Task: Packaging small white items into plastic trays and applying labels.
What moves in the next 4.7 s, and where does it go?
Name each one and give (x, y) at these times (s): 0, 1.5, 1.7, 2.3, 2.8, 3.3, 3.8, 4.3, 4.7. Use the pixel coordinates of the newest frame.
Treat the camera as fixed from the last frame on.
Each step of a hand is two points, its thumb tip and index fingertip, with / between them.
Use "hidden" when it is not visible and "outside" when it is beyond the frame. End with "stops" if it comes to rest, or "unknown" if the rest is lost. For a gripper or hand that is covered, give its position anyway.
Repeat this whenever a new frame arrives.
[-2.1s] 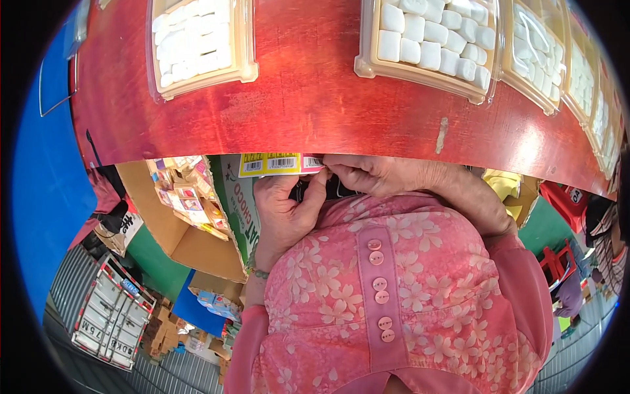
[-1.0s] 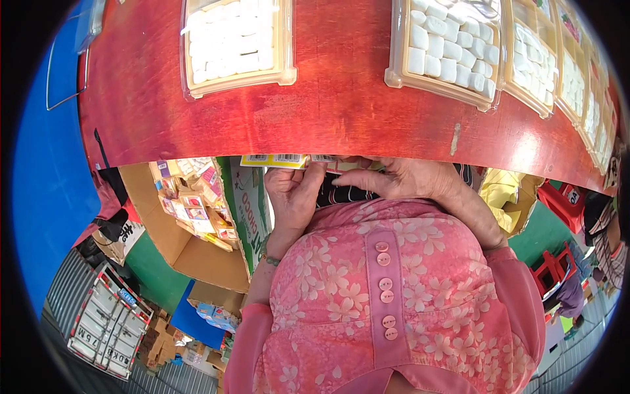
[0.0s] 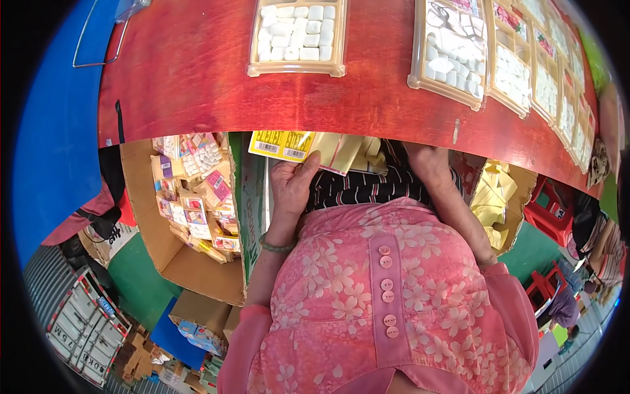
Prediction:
beige plastic tray of white candies: (298, 22) (298, 22) (298, 22) (298, 22) (298, 22) (298, 22) (298, 22) (298, 22) (313, 15)
pink label strip: hidden (226, 220) (177, 248) (232, 231) (290, 1) outside outside outside outside
yellow label backing sheet: (305, 149) (354, 146) stops
left hand: (316, 157)/(315, 145) (222, 268)/(228, 273) (178, 300)/(181, 303) (180, 284)/(181, 278) (225, 10)/(198, 38) outside/(233, 10) outside/(242, 10) outside/(235, 19) outside/(233, 20)
right hand: (396, 132)/(399, 121) (257, 289)/(248, 288) (273, 293)/(276, 279) (309, 163)/(306, 160) (378, 1)/(392, 8) outside outside (374, 3)/(386, 0) (374, 5)/(385, 1)

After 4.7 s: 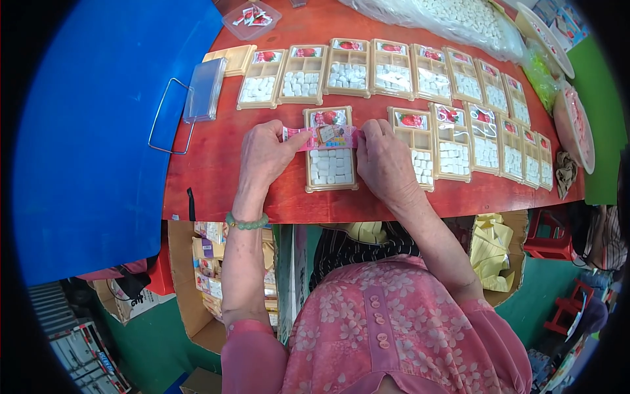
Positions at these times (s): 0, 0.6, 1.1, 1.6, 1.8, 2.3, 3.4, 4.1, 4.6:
beige plastic tray of white candies: (330, 151) (321, 160) (288, 205) (289, 203) (289, 204) (293, 208) (306, 218) (334, 260) (351, 265)
pink label strip: (329, 138) (319, 146) (284, 192) (284, 193) (284, 193) (286, 200) (306, 213) (332, 263) (349, 271)
left hand: (305, 136)/(280, 149) (296, 147)/(274, 159) (263, 205)/(248, 227) (266, 204)/(252, 225) (268, 206)/(254, 226) (272, 217)/(272, 219) (288, 227)/(282, 225) (312, 264)/(297, 257) (331, 262)/(309, 264)
right hand: (362, 138)/(368, 135) (353, 145)/(359, 142) (319, 173)/(326, 164) (323, 186)/(287, 178) (323, 187)/(290, 178) (327, 184)/(289, 185) (343, 187)/(328, 165) (346, 252)/(332, 244) (365, 263)/(348, 253)

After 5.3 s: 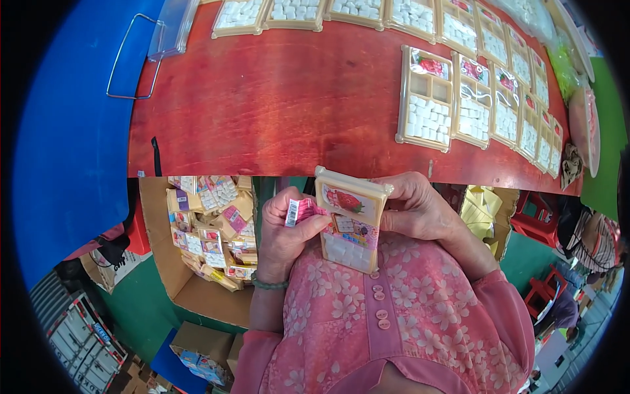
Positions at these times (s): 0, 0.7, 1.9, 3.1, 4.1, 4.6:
beige plastic tray of white candies: (351, 222) (338, 195) (372, 268) (376, 269) (374, 268) (269, 248)
pink label strip: (346, 228) (332, 199) (358, 255) (363, 271) (365, 267) (266, 248)
left hand: (326, 215)/(304, 219) (312, 197)/(297, 197) (341, 258)/(340, 246) (375, 269)/(404, 206) (385, 257)/(411, 210) (261, 241)/(245, 203)
right hand: (366, 228)/(346, 205) (353, 208)/(331, 184) (384, 266)/(376, 267) (391, 265)/(392, 268) (397, 288)/(385, 277) (332, 272)/(303, 257)

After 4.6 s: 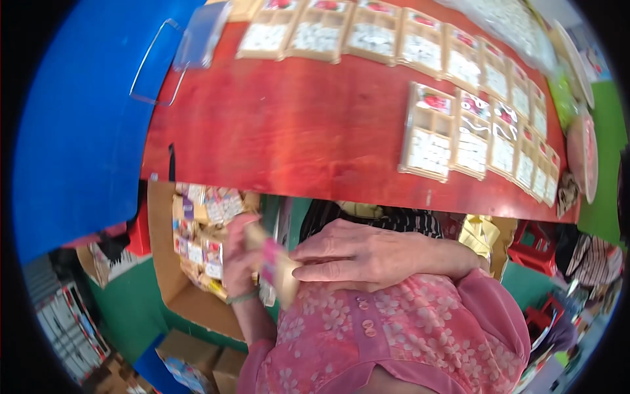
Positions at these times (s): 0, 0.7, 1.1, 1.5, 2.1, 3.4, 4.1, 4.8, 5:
beige plastic tray of white candies: (271, 261) (221, 210) stops
pink label strip: (269, 261) (217, 201) (217, 201) (217, 201) (217, 201) (217, 201) (217, 201) (217, 201) hidden
yellow label backing sheet: (360, 210) (360, 210) (362, 210) (340, 206) (341, 205) (338, 219) hidden hidden hidden
left hand: (264, 254)/(252, 216) (337, 202)/(329, 189) (342, 191)/(332, 180) (306, 193)/(313, 190) (318, 188)/(319, 180) (326, 212)/(327, 205) (346, 213)/(349, 207) (325, 209)/(332, 200) (329, 211)/(331, 199)
right hand: (331, 287)/(305, 269) (395, 262)/(400, 254) (380, 224)/(386, 204) (355, 231)/(364, 189) (358, 224)/(362, 190) (359, 207)/(350, 190) (360, 216)/(353, 202) stops

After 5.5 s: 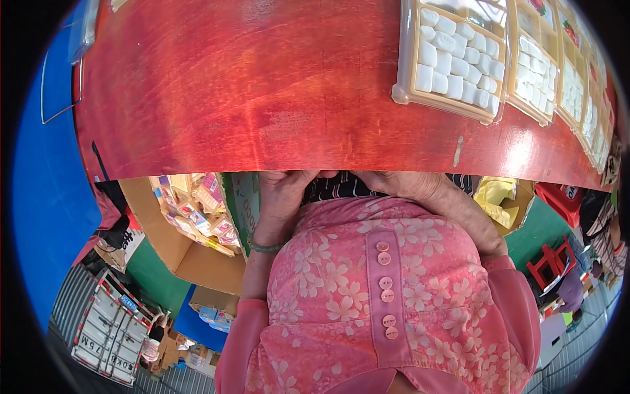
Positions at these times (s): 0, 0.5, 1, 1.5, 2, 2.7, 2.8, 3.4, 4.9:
left hand: (315, 161)/(319, 149) (321, 164)/(323, 159) (329, 166)/(332, 161) (333, 169)/(337, 163) (332, 168)/(337, 159) (323, 163)/(323, 152) (319, 162)/(319, 150) (288, 157)/(299, 147) (323, 167)/(325, 161)
right hand: (358, 161)/(347, 143) (369, 163)/(354, 145) (369, 166)/(359, 150) (365, 175)/(353, 155) (363, 168)/(354, 154) (347, 176)/(339, 156) (346, 175)/(338, 154) (342, 171)/(334, 146) (355, 166)/(346, 145)

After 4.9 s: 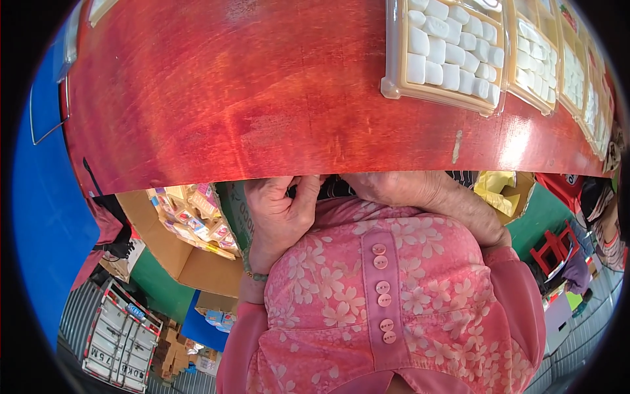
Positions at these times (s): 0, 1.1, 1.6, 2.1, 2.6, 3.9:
left hand: (315, 167)/(317, 161) (304, 165)/(295, 154) (308, 165)/(299, 160) (310, 166)/(301, 155) (311, 165)/(305, 157) (307, 165)/(306, 158)
right hand: (348, 164)/(337, 143) (358, 150)/(351, 131) (355, 155)/(350, 142) (356, 158)/(350, 148) (353, 155)/(344, 139) (349, 147)/(335, 128)

